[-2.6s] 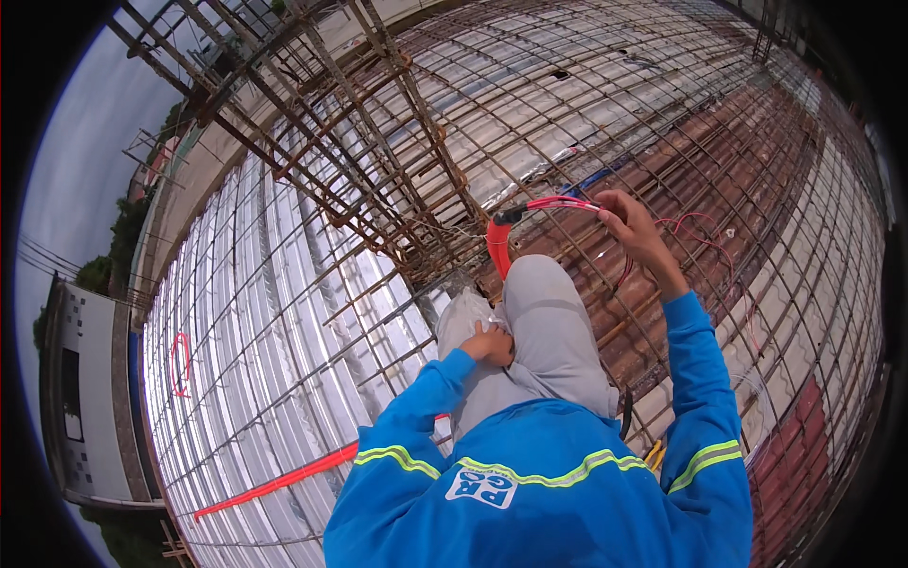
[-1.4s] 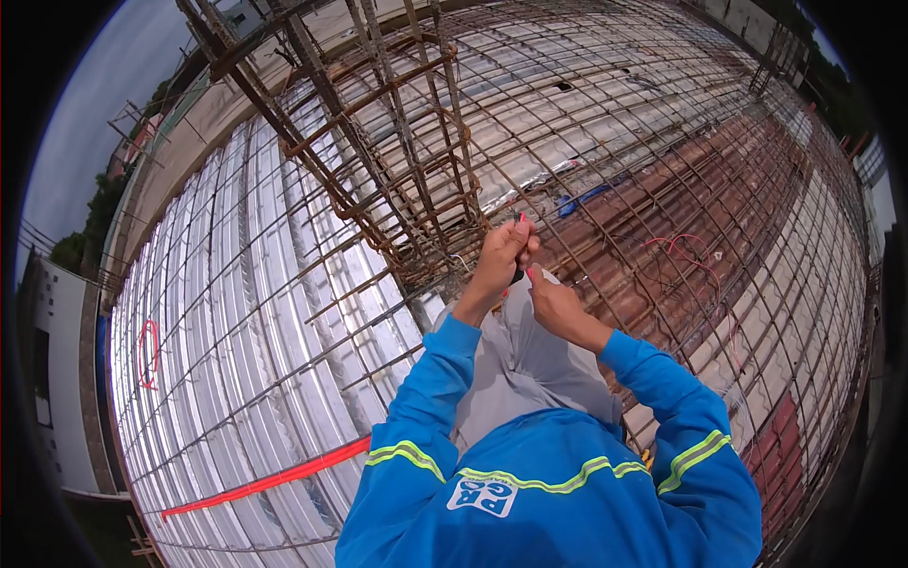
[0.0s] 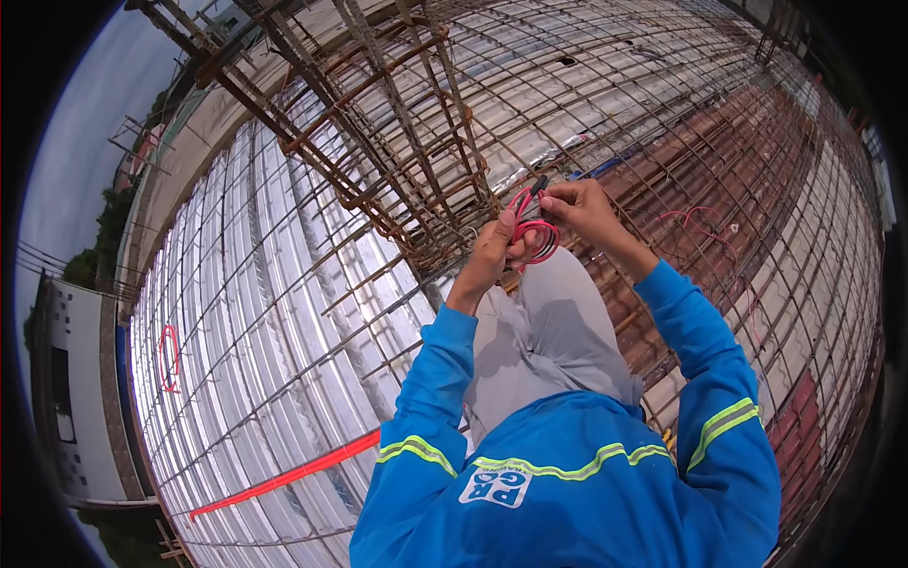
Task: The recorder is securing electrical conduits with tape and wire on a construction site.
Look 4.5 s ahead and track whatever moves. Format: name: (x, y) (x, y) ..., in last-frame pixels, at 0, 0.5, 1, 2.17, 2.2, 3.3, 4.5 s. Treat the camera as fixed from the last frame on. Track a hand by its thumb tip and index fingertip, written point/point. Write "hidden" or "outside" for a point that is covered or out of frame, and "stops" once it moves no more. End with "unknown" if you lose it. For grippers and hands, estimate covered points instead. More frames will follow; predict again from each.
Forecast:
red, black and white wire bundle: (533, 231) (542, 241) (545, 229) (551, 229) (554, 233) (546, 246) (541, 262)
left hand: (505, 207)/(530, 242) (518, 221)/(536, 252) (528, 220)/(538, 230) (542, 220)/(539, 235) (544, 223)/(540, 239) (530, 229)/(537, 222) (539, 234)/(529, 233)
right hand: (543, 195)/(540, 194) (549, 227)/(536, 244) (554, 235)/(546, 231) (542, 289)/(550, 285) (532, 300)/(542, 295) (543, 274)/(556, 294) (546, 249)/(546, 239)

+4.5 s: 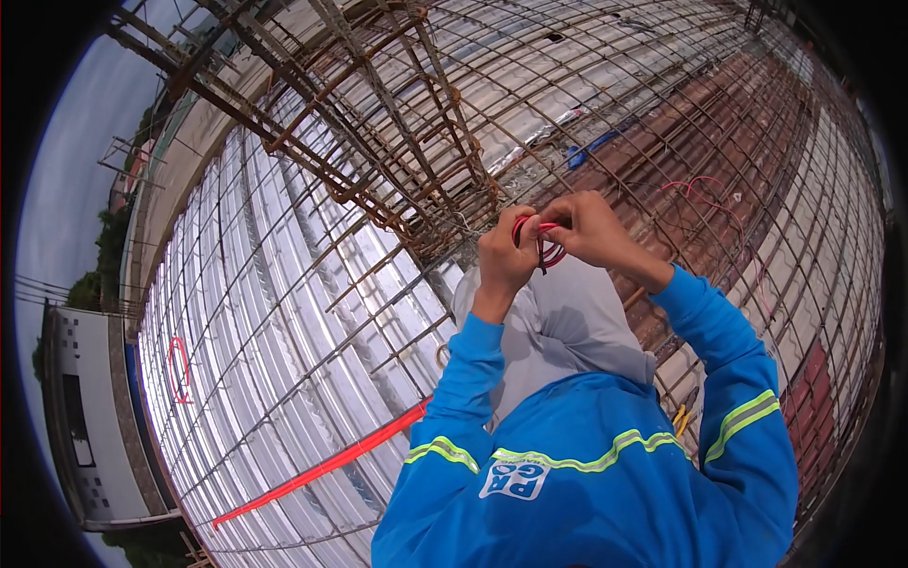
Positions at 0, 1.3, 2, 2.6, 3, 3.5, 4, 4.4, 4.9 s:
red, black and white wire bundle: (543, 241) (520, 227) (519, 237) (519, 244) (536, 245) (543, 218) (581, 201) (580, 185) (575, 195)
clear plastic bag: hidden (507, 312) (567, 263) (568, 234) (561, 238) (532, 226) (586, 192) (569, 184) (558, 221)
left hand: (539, 212)/(529, 213) (519, 191)/(511, 203) (534, 222)/(541, 219) (500, 210)/(514, 213) (498, 209)/(512, 208) (461, 233)/(460, 220) (497, 242)/(550, 221) (527, 190)/(541, 188) (514, 246)/(523, 250)
right hand: (548, 228)/(547, 217) (532, 313)/(540, 310) (566, 221)/(539, 193) (620, 182)/(591, 175) (608, 213)/(584, 208) (556, 192)/(536, 191) (579, 171)/(560, 173) (580, 166)/(562, 169) (565, 177)/(565, 178)

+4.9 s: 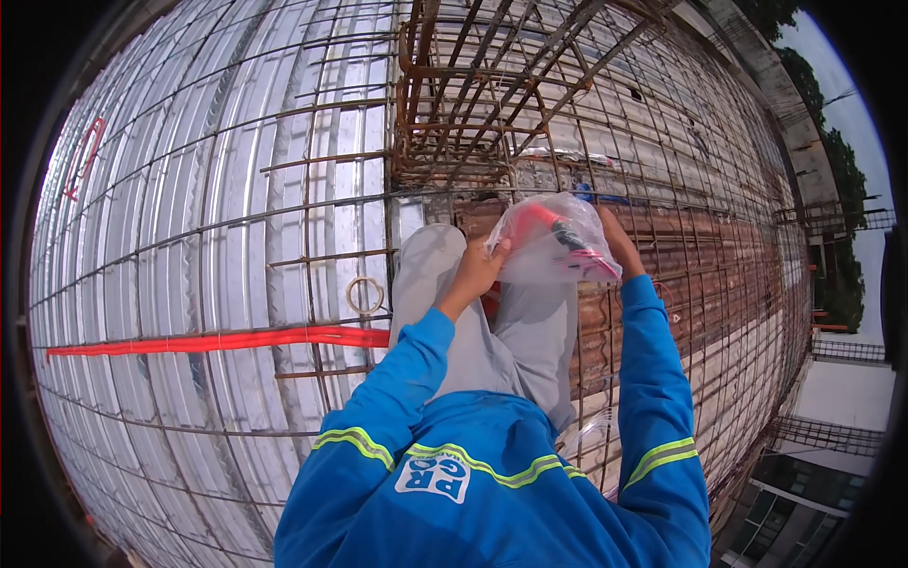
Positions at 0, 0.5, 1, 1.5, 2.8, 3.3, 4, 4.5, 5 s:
clear plastic bag: (555, 241) (575, 236) (579, 249) (577, 211) (581, 216) (589, 206) (587, 200) (569, 221) (554, 221)
left hand: (509, 236)/(510, 243) (520, 281)/(520, 258) (533, 198)/(528, 164) (528, 189)/(531, 184) (529, 178)/(534, 171) (550, 196)/(565, 154) (568, 159)/(566, 158) (544, 218)/(520, 222) (498, 218)/(508, 232)
right hand: (583, 212)/(578, 211) (567, 173)/(557, 180) (558, 192)/(554, 177) (617, 253)/(597, 277) (554, 225)/(557, 233) (566, 210)/(562, 223) (557, 212)/(553, 212) (540, 231)/(533, 228) (551, 225)/(544, 226)

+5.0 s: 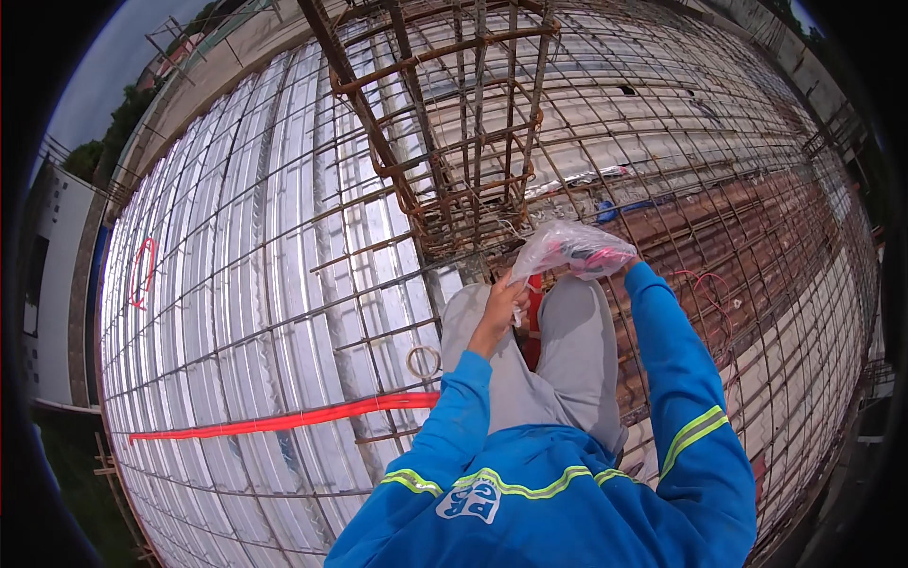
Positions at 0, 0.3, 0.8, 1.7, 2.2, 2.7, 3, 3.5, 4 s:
clear plastic bag: (572, 251) (591, 263) (609, 261) (593, 261) (598, 255) (605, 257) (601, 267) (599, 264) (603, 260)
left hand: (515, 266)/(530, 276) (552, 285)/(549, 300) (581, 296)/(579, 292) (565, 233)/(587, 223) (546, 243)/(543, 236) (561, 236)/(555, 224) (544, 285)/(541, 282) (558, 285)/(551, 287) (574, 273)/(560, 259)
right hand: (574, 255)/(569, 258) (582, 245)/(585, 241) (584, 230)/(593, 224) (563, 231)/(576, 224) (565, 222)/(573, 218) (578, 218)/(580, 224) (575, 204)/(576, 211) (575, 215)/(570, 215) (569, 213)/(567, 212)

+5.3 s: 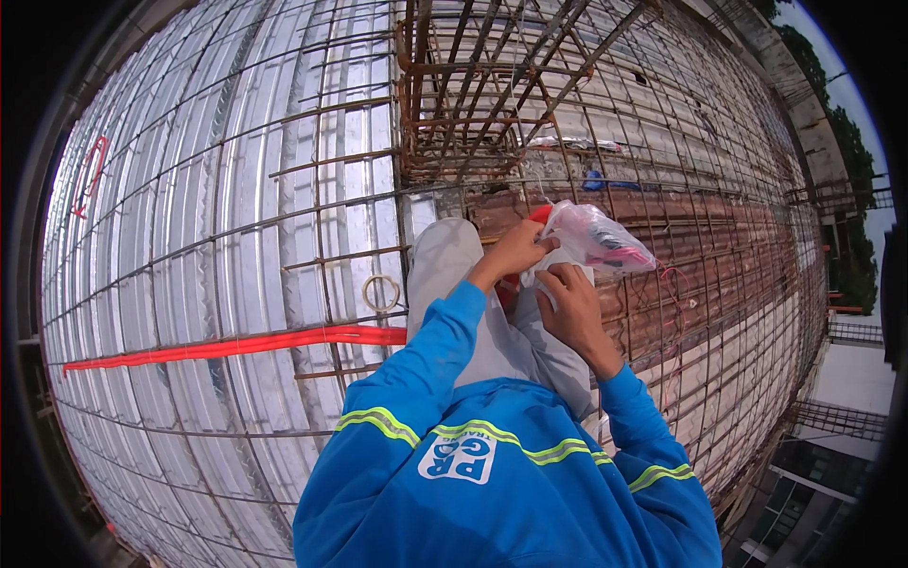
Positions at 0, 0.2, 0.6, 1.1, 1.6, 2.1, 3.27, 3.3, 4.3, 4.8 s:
clear plastic bag: (596, 239) (623, 239) (591, 252) (586, 251) (584, 253) (583, 255) (590, 259) (590, 259) (603, 249) (605, 227)
left hand: (558, 243)/(546, 243) (552, 242)/(547, 233) (552, 239)/(549, 225) (541, 225)/(548, 222) (540, 218)/(551, 205) (530, 220)/(538, 205) (541, 216)/(537, 210) (544, 219)/(541, 215) (539, 225)/(548, 217) (556, 233)/(556, 223)
right hand: (549, 284)/(547, 268) (570, 249)/(556, 229) (554, 217)/(551, 212) (555, 203)/(556, 201) (552, 202)/(556, 203) (550, 203)/(555, 204) (556, 206)/(559, 198) (557, 205)/(560, 198) (566, 205)/(569, 205) (575, 160)/(578, 167)

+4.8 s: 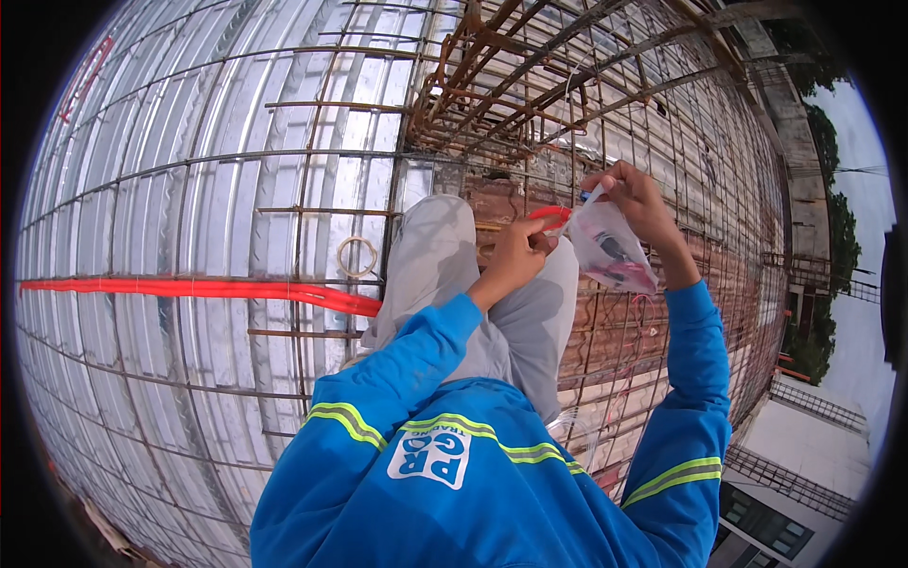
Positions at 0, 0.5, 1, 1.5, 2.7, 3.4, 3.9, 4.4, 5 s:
clear plastic bag: (609, 248) (592, 263) (594, 274) (593, 262) (630, 257) (614, 280) (579, 249) (611, 249) (612, 251)
left hand: (557, 240)/(558, 230) (528, 227)/(532, 235) (535, 226)/(542, 230) (534, 220)/(549, 223) (561, 239)/(574, 235) (576, 246)/(578, 242) (573, 235)/(574, 237) (568, 235)/(567, 234) (568, 235)/(568, 232)
right hand: (600, 177)/(599, 183) (599, 196)/(599, 207) (582, 251)/(579, 249) (554, 250)/(545, 250) (563, 251)/(560, 245) (575, 237)/(582, 231) (576, 244)/(575, 237) stops

